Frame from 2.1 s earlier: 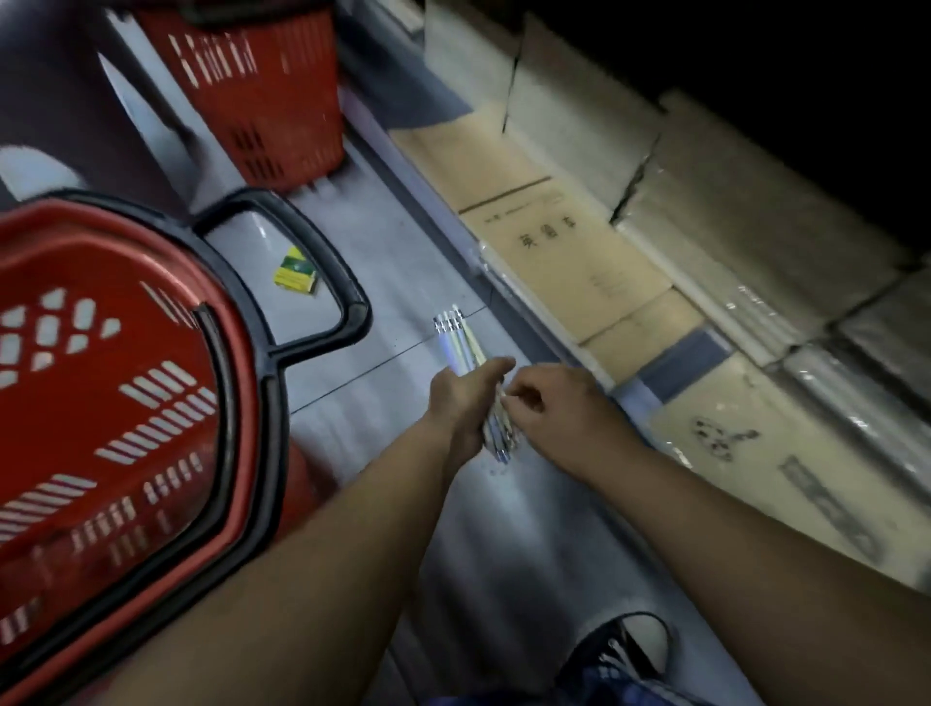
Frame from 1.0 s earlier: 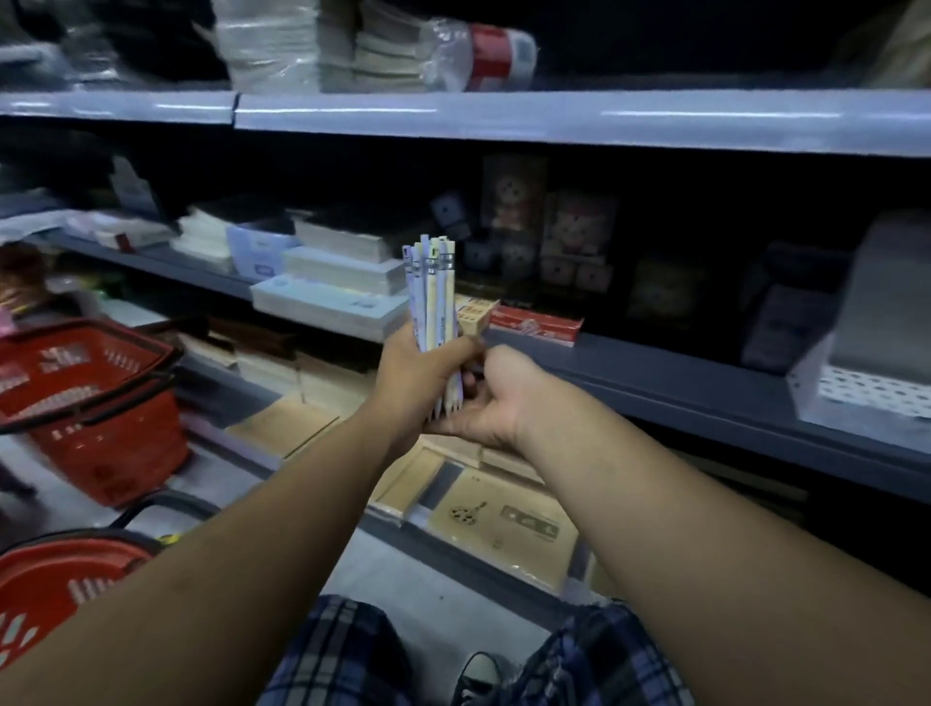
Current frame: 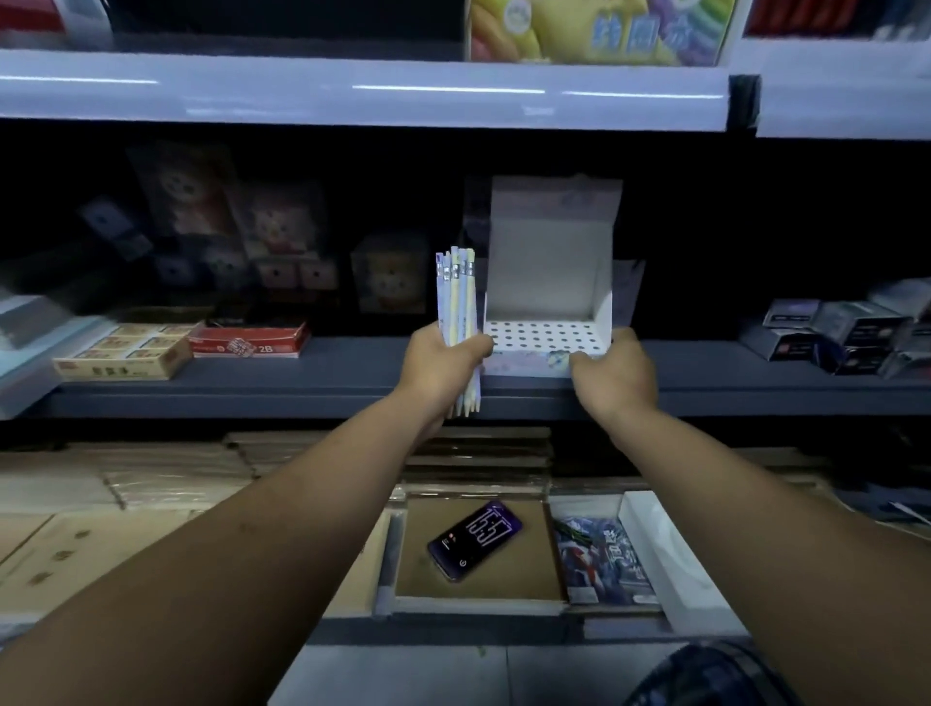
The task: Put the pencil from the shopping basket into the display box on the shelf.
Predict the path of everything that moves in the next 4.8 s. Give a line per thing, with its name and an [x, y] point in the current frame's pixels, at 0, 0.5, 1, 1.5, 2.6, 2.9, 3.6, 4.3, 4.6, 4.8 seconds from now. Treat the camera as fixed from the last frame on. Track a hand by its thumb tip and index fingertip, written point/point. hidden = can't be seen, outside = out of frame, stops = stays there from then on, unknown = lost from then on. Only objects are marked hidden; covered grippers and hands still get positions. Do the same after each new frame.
bunch of pastel pencils: [460, 332] [389, 308] [365, 325] [349, 325] [334, 333] [333, 333] [320, 329] [318, 327] [334, 326] [357, 329]
white pencil display box: [550, 284] [457, 282] [452, 276] stops
blue mechanical pencil: hidden hidden hidden [370, 323] [386, 279] [395, 264] [414, 258] [397, 271] stops
cream mechanical pencil: hidden hidden hidden hidden [358, 338] [354, 339] [350, 331] [355, 328] [372, 329] [405, 307]
left hand: [494, 340]/[489, 340] [402, 323]/[394, 327] [402, 321]/[394, 335] [388, 319]/[389, 330] [370, 322]/[382, 332] [368, 321]/[373, 333] [367, 314]/[358, 322] [368, 315]/[366, 318] [386, 322]/[388, 323] [409, 324]/[403, 329]
right hand: [582, 351]/[606, 342] [496, 328]/[509, 331] [425, 289]/[419, 294] [364, 306]/[366, 314] [379, 293]/[382, 299] [390, 284]/[392, 283] [418, 286]/[405, 284] [407, 297]/[408, 305] [375, 303]/[374, 313] [407, 284]/[407, 296]

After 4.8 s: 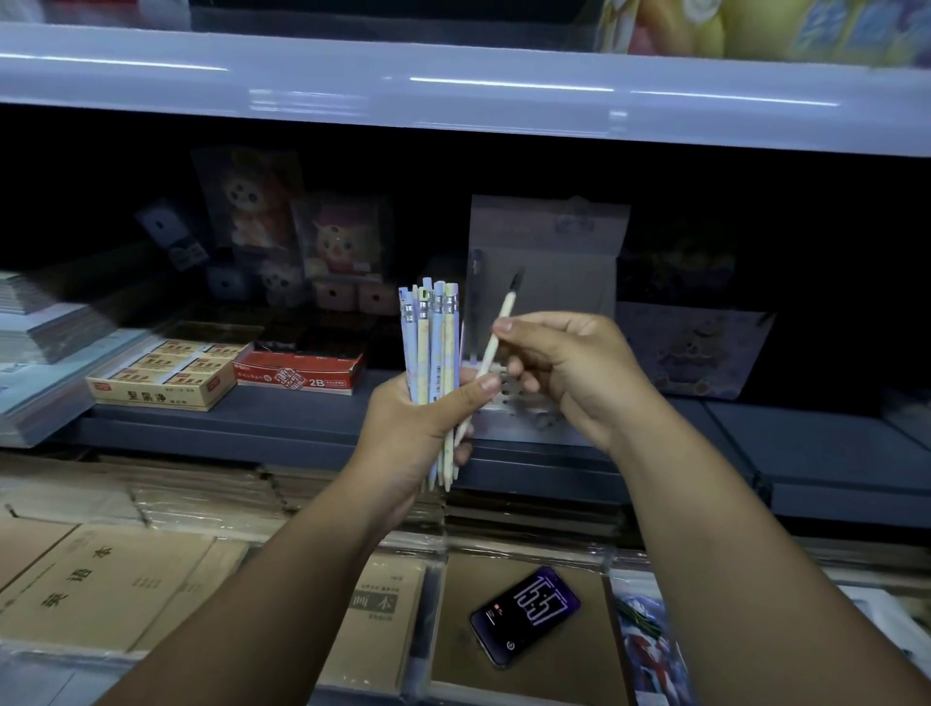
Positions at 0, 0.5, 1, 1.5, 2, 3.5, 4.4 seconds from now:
bunch of pastel pencils: [433, 381] [422, 393] [406, 396] [414, 397] [409, 390] [410, 399] [421, 402]
cream mechanical pencil: [490, 357] [542, 304] [522, 295] [507, 309] stops
cream mechanical pencil: hidden hidden hidden [427, 394] [441, 398] [538, 294] [525, 306]
left hand: [499, 382]/[487, 383] [480, 384]/[468, 399] [461, 380]/[440, 396] [447, 382]/[446, 395] [463, 380]/[453, 393] [454, 377]/[443, 401] [475, 380]/[459, 395]
right hand: [496, 329]/[492, 342] [538, 314]/[536, 321] [533, 323]/[515, 324] [511, 340]/[510, 355] [464, 349]/[465, 365] [558, 319]/[532, 315] [457, 331]/[466, 351]

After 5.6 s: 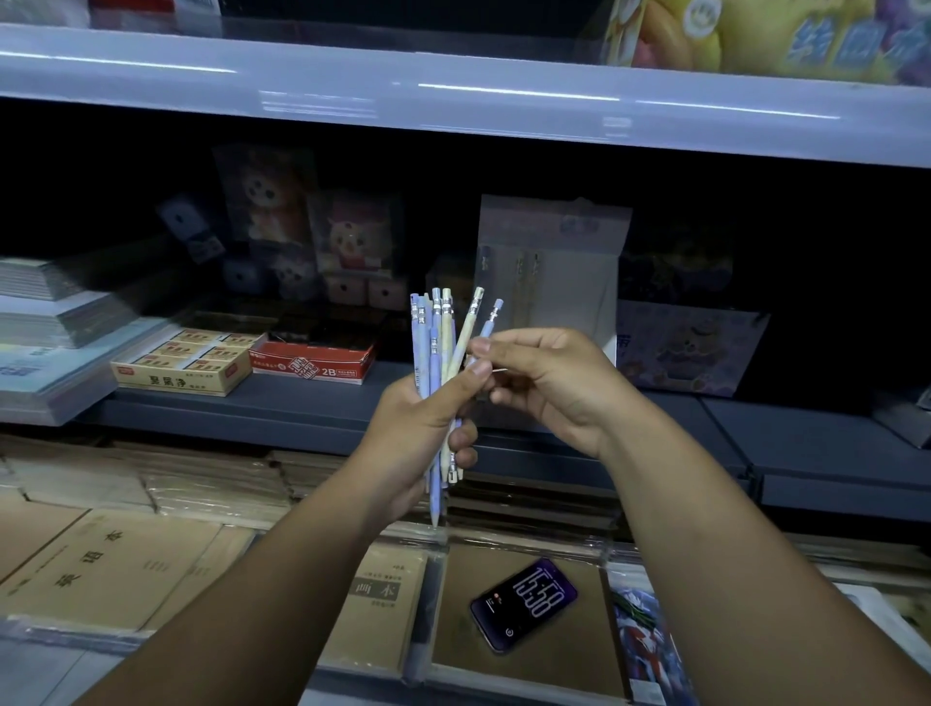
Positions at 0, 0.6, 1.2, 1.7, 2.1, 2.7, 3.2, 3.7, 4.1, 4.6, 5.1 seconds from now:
bunch of pastel pencils: [438, 390] [425, 388] [428, 391] [428, 391] [425, 392] [436, 391] [449, 401] [438, 396] [415, 396] stops
blue mechanical pencil: [471, 376] [524, 341] [554, 314] [557, 295] [547, 308] [542, 302] stops
cream mechanical pencil: hidden hidden hidden hidden hidden [444, 376] [467, 393] [466, 379] [537, 328] [541, 291] [517, 311]
blue mechanical pencil: [435, 429] [423, 429] [425, 430] [424, 428] [419, 431] [425, 434] [438, 451] [440, 515] [418, 517] stops
left hand: [487, 365]/[488, 377] [463, 362]/[454, 386] [464, 367]/[456, 397] [464, 370]/[453, 398] [463, 369]/[449, 399] [476, 368]/[467, 392] [493, 367]/[489, 400] [459, 343]/[475, 383] [435, 345]/[445, 390] [444, 347]/[454, 393] [438, 344]/[448, 388]
right hand: [473, 350]/[470, 360] [542, 318]/[528, 322] [579, 299]/[566, 296] [588, 300]/[561, 287] [558, 346]/[547, 351] [463, 332]/[474, 354] [480, 364]/[480, 373] [480, 331]/[480, 349] [562, 301]/[553, 306] [570, 291]/[554, 286] [535, 316]/[517, 322]

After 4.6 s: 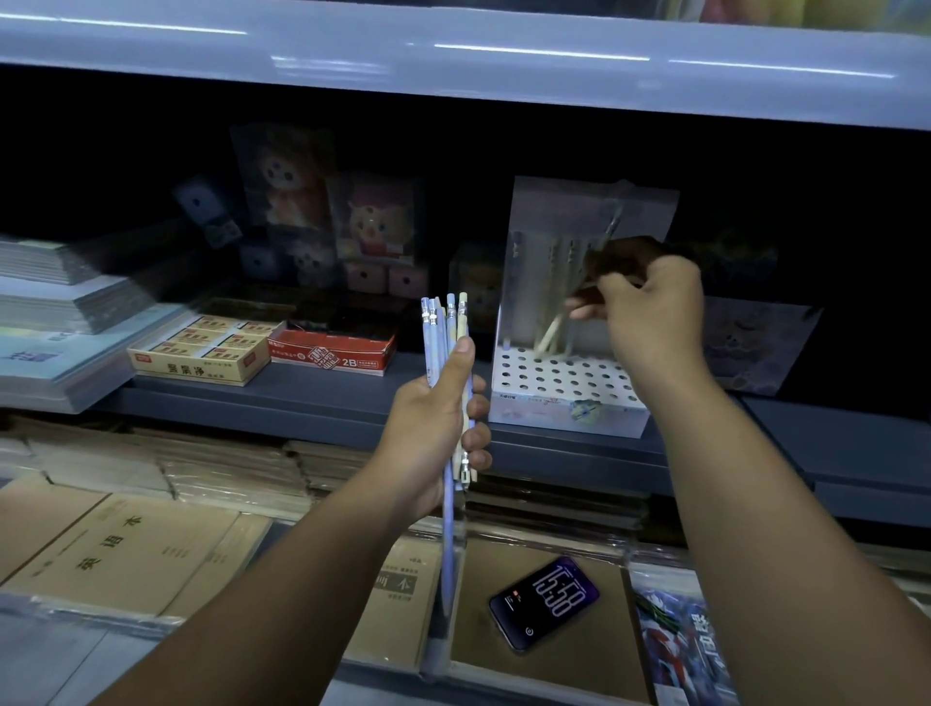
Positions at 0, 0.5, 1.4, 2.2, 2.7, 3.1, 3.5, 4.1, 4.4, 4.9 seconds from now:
bunch of pastel pencils: [452, 389] [446, 386] [308, 360] [371, 376] [394, 378] [398, 380] [404, 380] [407, 383] stops
cream mechanical pencil: [580, 280] [552, 302] stops
blue mechanical pencil: [448, 518] [442, 519] [423, 493] [484, 370] [555, 285] [538, 284] [535, 279] [540, 273] [543, 263] [529, 279]
left hand: [475, 339]/[483, 387] [468, 336]/[477, 382] [301, 306]/[338, 347] [377, 316]/[402, 364] [404, 323]/[424, 369] [410, 326]/[428, 370] [414, 326]/[432, 370] [421, 330]/[437, 373] [426, 333]/[442, 376] [427, 336]/[442, 378]
right hand: [609, 280]/[591, 274] [568, 306]/[549, 313] [420, 494]/[434, 502] [485, 383]/[484, 383] [551, 307]/[544, 314] [539, 300]/[534, 302] [533, 298]/[538, 298] [557, 265]/[553, 279] [555, 250]/[552, 248] [539, 269]/[545, 271]

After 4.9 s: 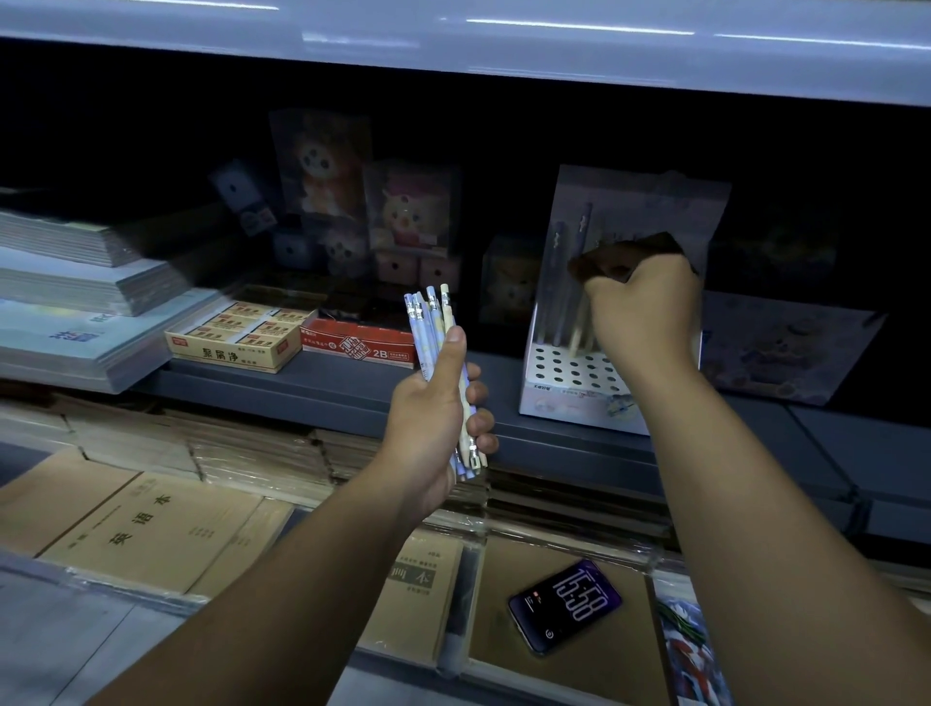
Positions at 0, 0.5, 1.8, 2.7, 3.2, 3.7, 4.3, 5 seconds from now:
bunch of pastel pencils: [447, 381] [451, 380] [496, 385] [493, 396] [494, 392] [547, 410] [586, 393] [514, 348]
blue mechanical pencil: [572, 274] [569, 283] [611, 282] stops
cream mechanical pencil: hidden hidden [528, 376] [654, 288] [609, 301] [625, 292] stops
cream mechanical pencil: hidden hidden hidden [514, 394] [510, 391] hidden hidden [533, 350]
left hand: [463, 329]/[476, 373] [468, 326]/[481, 371] [538, 341]/[542, 374] [526, 352]/[526, 395] [525, 348]/[525, 392] [599, 379]/[583, 420] [638, 457]/[611, 458] [578, 386]/[548, 398]
right hand: [580, 264]/[587, 266] [591, 292]/[591, 303] [532, 328]/[529, 340] [688, 274]/[666, 274] [629, 298]/[608, 301] [530, 292]/[519, 310] [577, 272]/[604, 288] [522, 340]/[537, 339]

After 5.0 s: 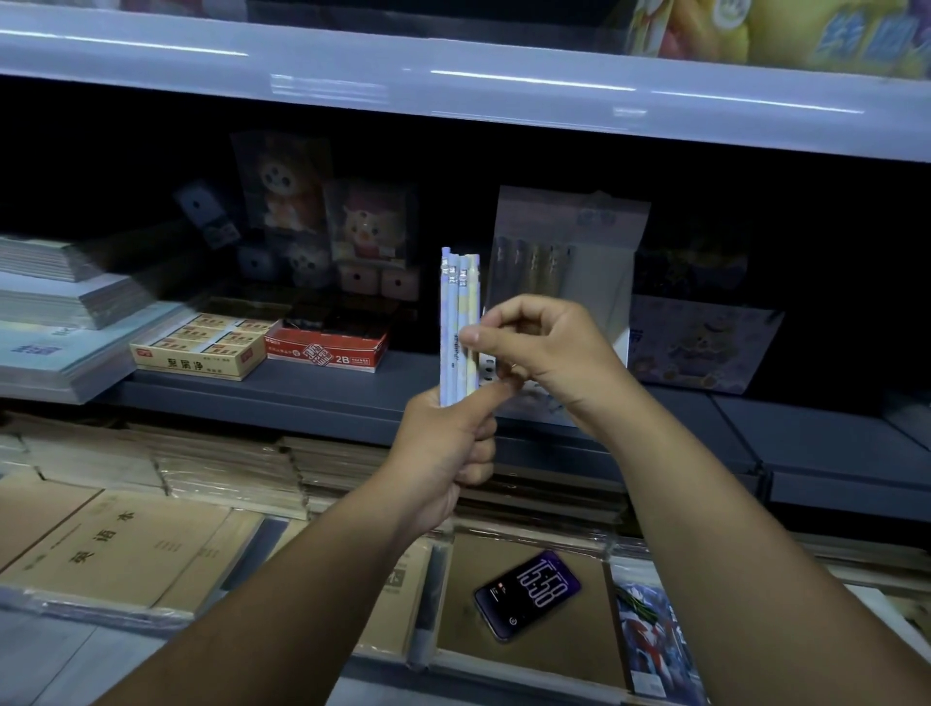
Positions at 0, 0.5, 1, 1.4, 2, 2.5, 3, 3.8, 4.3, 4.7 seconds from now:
bunch of pastel pencils: [460, 349] [442, 336] [394, 319] [384, 315] [409, 325] [417, 326] [440, 329] [448, 336] [405, 339] [403, 338]
cream mechanical pencil: [473, 349] [487, 330] [498, 328] [503, 343] [546, 299] [528, 308] stops
blue mechanical pencil: hidden hidden [426, 310] [415, 312] [438, 325] [447, 328] [472, 335] [515, 334] [531, 285] [508, 291]
left hand: [517, 381]/[491, 392] [488, 349]/[496, 372] [457, 341]/[443, 358] [442, 338]/[431, 359] [462, 353]/[458, 381] [468, 358]/[464, 385] [488, 367]/[486, 388] [490, 380]/[499, 400] [449, 377]/[452, 392] [445, 378]/[450, 392]
right hand: [464, 341]/[479, 340] [487, 319]/[481, 330] [526, 304]/[561, 302] [511, 346]/[506, 334] [540, 314]/[538, 320] [516, 336]/[523, 349] [479, 323]/[479, 330] [536, 288]/[532, 296] [572, 230]/[560, 222] [529, 245]/[518, 241]

